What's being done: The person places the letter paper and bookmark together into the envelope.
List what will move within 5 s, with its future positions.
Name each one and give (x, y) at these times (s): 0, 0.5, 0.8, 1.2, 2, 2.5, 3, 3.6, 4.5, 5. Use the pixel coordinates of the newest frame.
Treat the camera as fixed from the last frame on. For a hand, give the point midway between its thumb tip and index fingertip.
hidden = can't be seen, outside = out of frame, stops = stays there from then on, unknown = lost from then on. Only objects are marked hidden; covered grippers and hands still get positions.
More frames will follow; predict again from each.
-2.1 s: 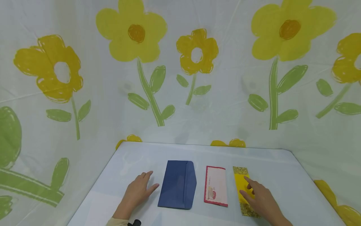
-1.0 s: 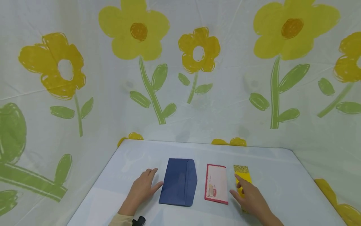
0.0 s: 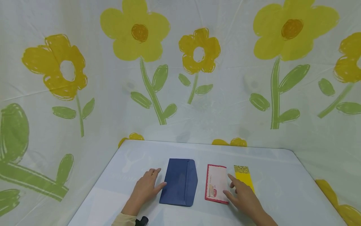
left hand: (162, 178) (165, 178) (166, 178) (167, 178) (171, 179) (175, 179) (177, 180) (180, 181) stops
right hand: (225, 186) (221, 186) (219, 186) (217, 186) (211, 185) (208, 185) (205, 185) (203, 185) stops

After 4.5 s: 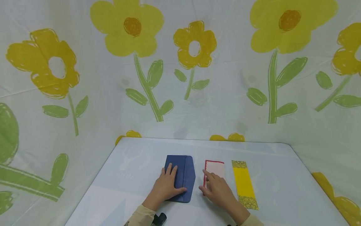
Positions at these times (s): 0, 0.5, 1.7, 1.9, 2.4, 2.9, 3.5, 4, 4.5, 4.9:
right hand: (200, 181) (200, 180) (194, 180) (193, 180) (191, 180) stops

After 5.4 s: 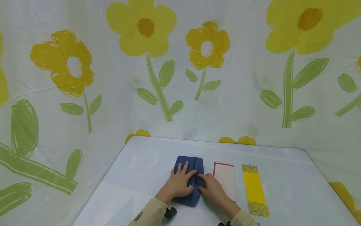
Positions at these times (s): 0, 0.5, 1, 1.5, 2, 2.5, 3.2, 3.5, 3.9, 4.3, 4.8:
right hand: (197, 183) (198, 183) (199, 183) (200, 182) (202, 180) (203, 180) (205, 180) (206, 180) (210, 179) (213, 178) (216, 178)

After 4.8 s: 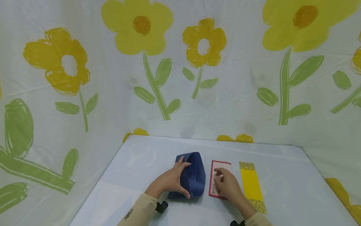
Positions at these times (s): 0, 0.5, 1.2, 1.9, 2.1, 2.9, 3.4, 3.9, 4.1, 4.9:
right hand: (213, 176) (217, 175) (223, 175) (228, 175) (227, 175) (226, 178) (224, 179) (225, 178) stops

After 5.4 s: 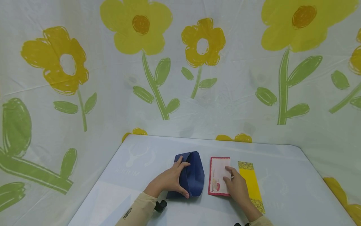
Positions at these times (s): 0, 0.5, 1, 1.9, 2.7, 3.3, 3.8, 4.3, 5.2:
red-bordered letter paper: (220, 176) (220, 175) (220, 174) (219, 173) (218, 172) (216, 172) (214, 171) (212, 171) (209, 173)
right hand: (225, 174) (225, 173) (225, 172) (224, 171) (222, 170) (220, 169) (218, 169) (216, 169) (212, 170)

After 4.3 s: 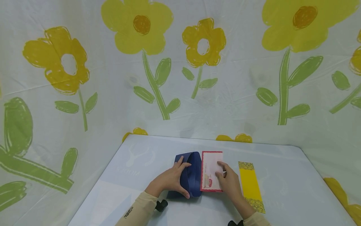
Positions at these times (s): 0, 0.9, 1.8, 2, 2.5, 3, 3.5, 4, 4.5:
red-bordered letter paper: (212, 171) (209, 173) (205, 174) (204, 174) (202, 174) (201, 174) (200, 175) stops
right hand: (216, 169) (213, 170) (209, 171) (208, 171) (206, 171) (204, 172) stops

